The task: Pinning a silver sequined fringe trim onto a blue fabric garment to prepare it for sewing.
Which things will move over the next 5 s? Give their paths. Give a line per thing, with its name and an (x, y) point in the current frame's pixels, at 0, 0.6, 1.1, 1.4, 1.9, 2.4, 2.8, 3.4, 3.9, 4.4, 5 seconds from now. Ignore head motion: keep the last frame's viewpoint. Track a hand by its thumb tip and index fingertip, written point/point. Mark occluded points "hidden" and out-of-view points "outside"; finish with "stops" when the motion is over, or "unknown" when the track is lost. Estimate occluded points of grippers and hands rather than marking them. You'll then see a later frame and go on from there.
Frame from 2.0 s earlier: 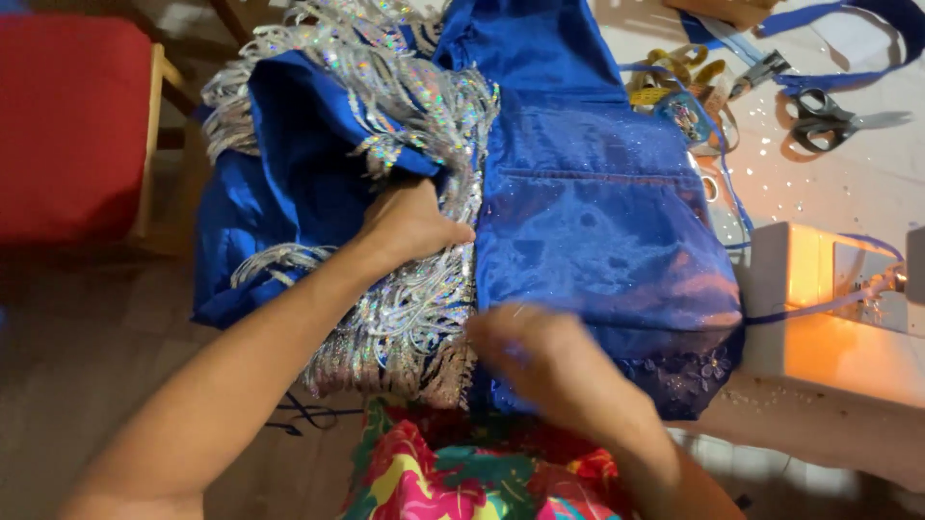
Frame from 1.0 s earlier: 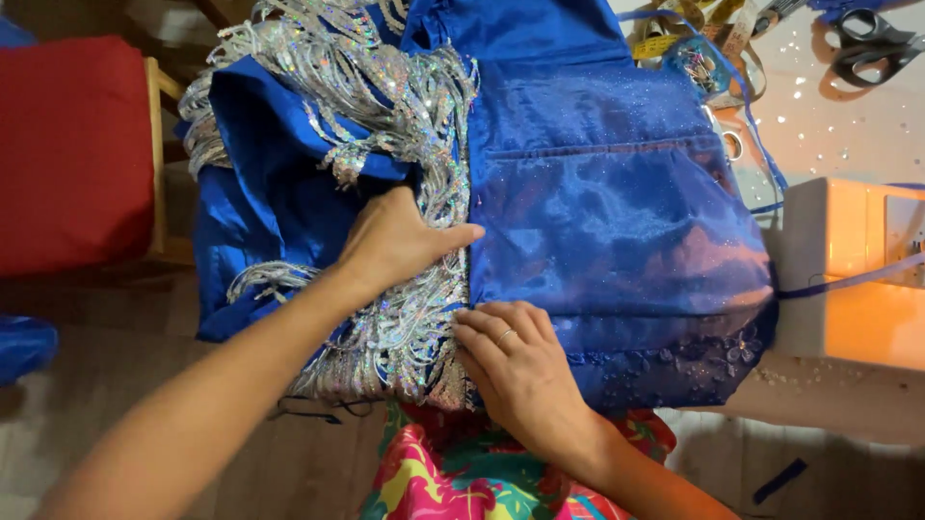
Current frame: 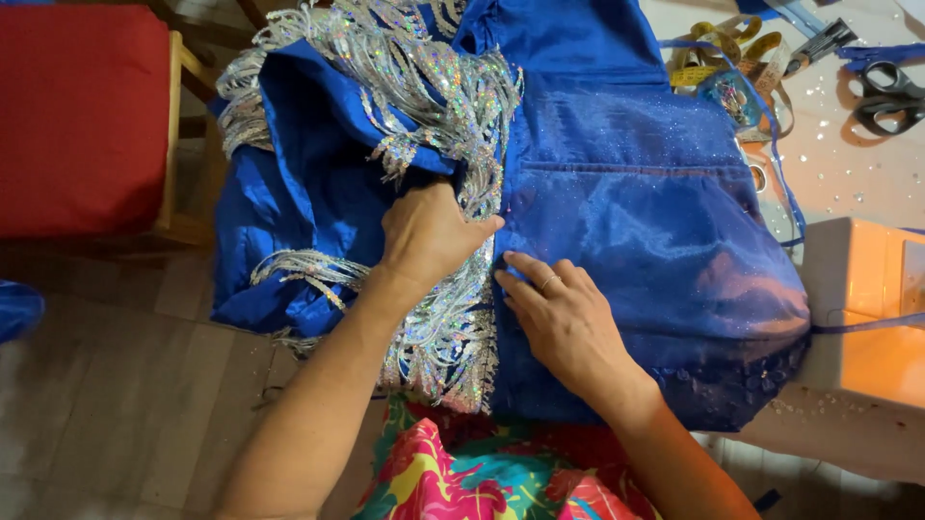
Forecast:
blue satin garment with silver sequin fringe: (503, 224) (508, 212) (504, 212) (504, 206) (504, 206) (501, 203) (503, 205) (500, 216) (500, 216) (502, 217) (510, 219)
small sewing pin: hidden hidden hidden hidden hidden hidden hidden hidden (510, 264) (511, 265) (511, 285)
left hand: (492, 213)/(452, 222) (507, 249)/(449, 221) (497, 259)/(447, 235) (500, 264)/(446, 226) (499, 263)/(446, 226) (500, 264)/(447, 236) (499, 264)/(445, 232) (489, 254)/(449, 232) (496, 254)/(452, 241) (499, 253)/(452, 241) (499, 259)/(466, 233)
right hand: (509, 294)/(499, 279) (516, 307)/(496, 283) (721, 106)/(733, 102) (766, 103)/(762, 112) (752, 111)/(764, 99) (712, 117)/(744, 111) (751, 92)/(769, 117) (621, 216)/(606, 211) (517, 266)/(518, 266) (518, 267)/(520, 269) (517, 284)/(519, 289)

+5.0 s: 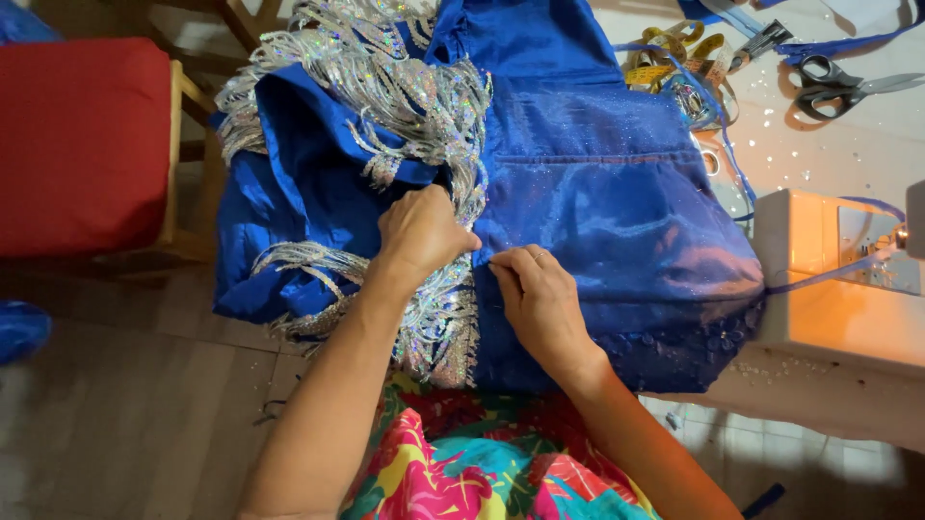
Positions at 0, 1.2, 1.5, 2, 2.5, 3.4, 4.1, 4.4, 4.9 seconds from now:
left hand: (476, 243)/(446, 222) (485, 244)/(449, 232) (491, 251)/(459, 232) (498, 243)/(465, 228) (489, 248)/(462, 226) (485, 241)/(457, 225) (493, 237)/(461, 223) (491, 238)/(462, 219) (480, 235)/(458, 216)
right hand: (492, 263)/(495, 267) (504, 268)/(504, 269) (511, 267)/(509, 268) (509, 267)/(507, 266) (502, 267)/(506, 271) (486, 275)/(495, 277) (492, 270)/(499, 274) (493, 269)/(498, 273) (484, 271)/(502, 262)

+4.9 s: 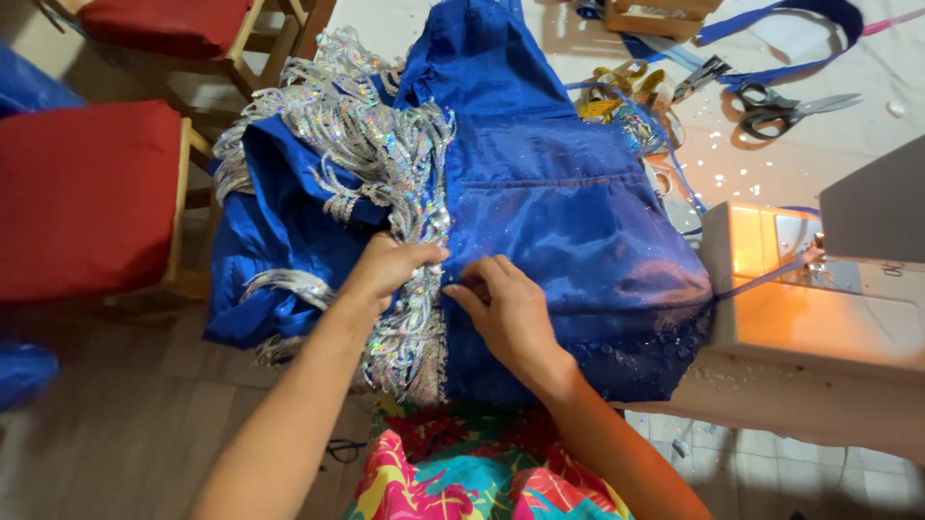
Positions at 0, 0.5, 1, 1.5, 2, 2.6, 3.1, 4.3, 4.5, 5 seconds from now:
blue satin garment with silver sequin fringe: (452, 224) (444, 231) (433, 228) (431, 225) (434, 226) (429, 243) (380, 217) (437, 37) (433, 255) (452, 255)
left hand: (447, 256)/(430, 241) (406, 307)/(409, 297) (373, 304)/(382, 292) (360, 302)/(369, 291) (371, 308)/(382, 294) (373, 297)/(382, 277) (286, 205)/(292, 184) (237, 29)/(233, 23) (319, 115)/(320, 106) (324, 181)/(307, 169)
right hand: (450, 288)/(466, 280) (684, 365)/(713, 350) (744, 345)/(763, 331) (730, 308)/(769, 264) (646, 201)/(643, 186) (692, 357)/(696, 324) (672, 255)/(677, 186) unknown

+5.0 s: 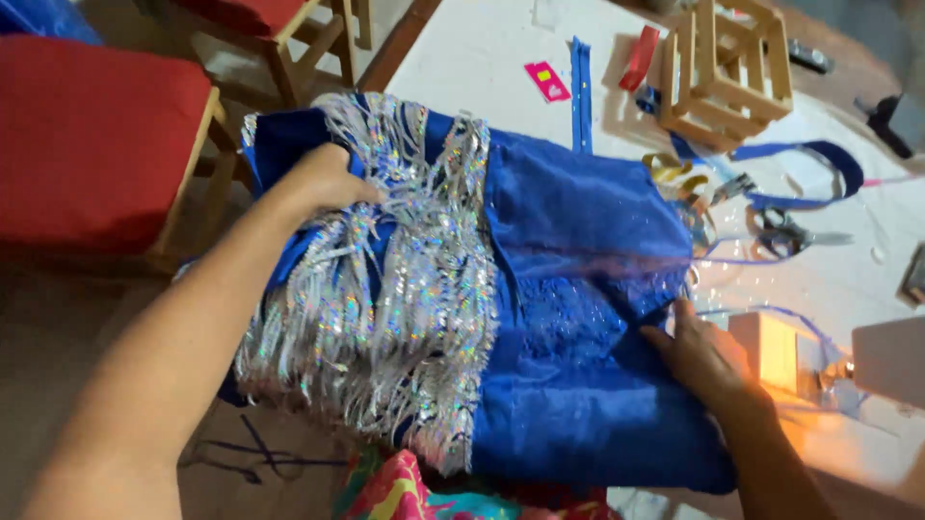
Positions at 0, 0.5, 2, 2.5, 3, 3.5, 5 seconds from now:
blue satin garment with silver sequin fringe: (488, 296) (479, 278) (485, 272) stops
left hand: (382, 196)/(363, 179) (368, 181)/(344, 119) (499, 295)/(513, 306) (508, 303)/(509, 305) (501, 305)/(503, 310) (493, 302)/(498, 306) (490, 303)/(505, 303)
right hand: (648, 330)/(676, 306) (629, 317)/(660, 290) (489, 409)/(525, 386) (486, 421)/(510, 421) (487, 425)/(486, 418) (480, 456)/(503, 426) (512, 342)/(507, 351)

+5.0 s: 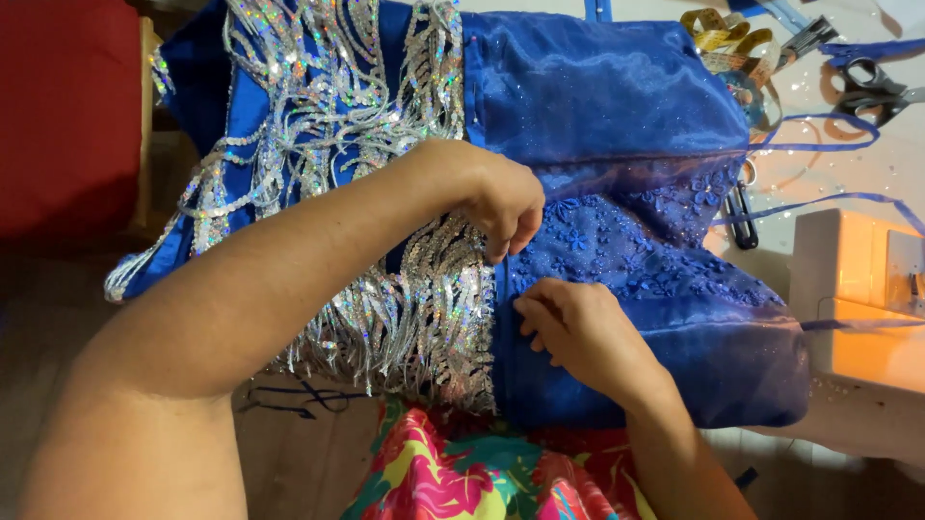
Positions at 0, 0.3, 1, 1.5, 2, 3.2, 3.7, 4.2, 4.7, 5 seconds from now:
left hand: (494, 262)/(512, 257) (504, 253)/(517, 261) (504, 234)/(519, 246) (499, 263)/(515, 264) (488, 248)/(496, 271) (459, 349)/(436, 332) (455, 287)/(443, 278) (498, 185)/(453, 208) (492, 188)/(459, 196) (491, 197)/(463, 206)
right hand: (525, 306)/(520, 316) (515, 315)/(509, 320) (516, 309)/(514, 323) (506, 304)/(516, 320) (485, 316)/(511, 315) (473, 336)/(472, 299) (470, 335)/(476, 300) stops

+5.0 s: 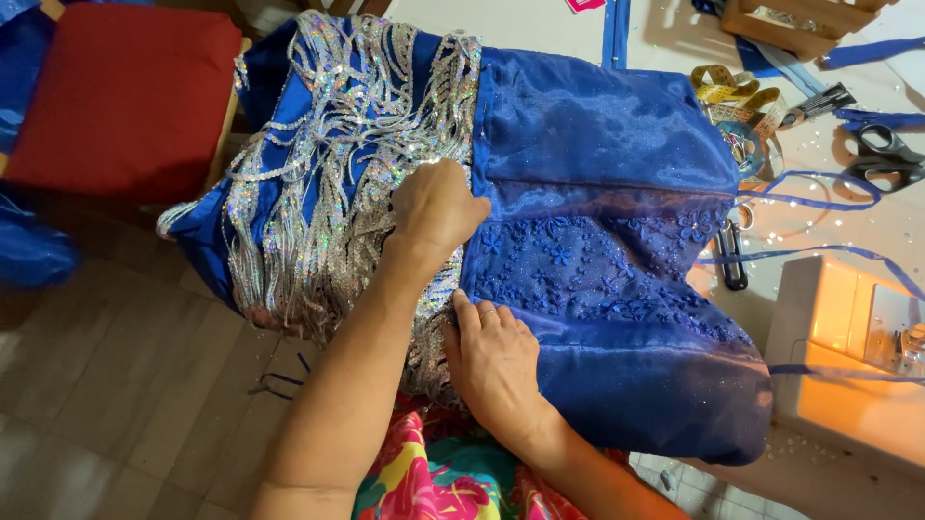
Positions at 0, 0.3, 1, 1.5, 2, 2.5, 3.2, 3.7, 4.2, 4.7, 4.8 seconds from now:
blue satin garment with silver sequin fringe: (470, 243) (470, 244) (471, 246) (459, 241) (461, 233) (466, 237) (462, 230) (464, 226) (462, 227) (464, 217) (464, 219)
left hand: (482, 205)/(456, 210) (473, 206)/(461, 224) (462, 198)/(461, 188) (455, 266)/(469, 255) (461, 273)/(469, 220) (461, 275)/(469, 213) (463, 272)/(463, 211) (472, 196)/(477, 180) (473, 162)/(477, 136) (480, 166)/(480, 131) (482, 165)/(481, 132)
right hand: (445, 324)/(459, 292) (446, 323)/(460, 293) (445, 326)/(458, 296) (518, 285)/(494, 274) (471, 89)/(488, 56) (481, 105)/(505, 89) (477, 193)/(473, 168) (457, 234)/(481, 165) (443, 294)/(473, 195) (416, 406)/(446, 310) (415, 409)/(446, 314)

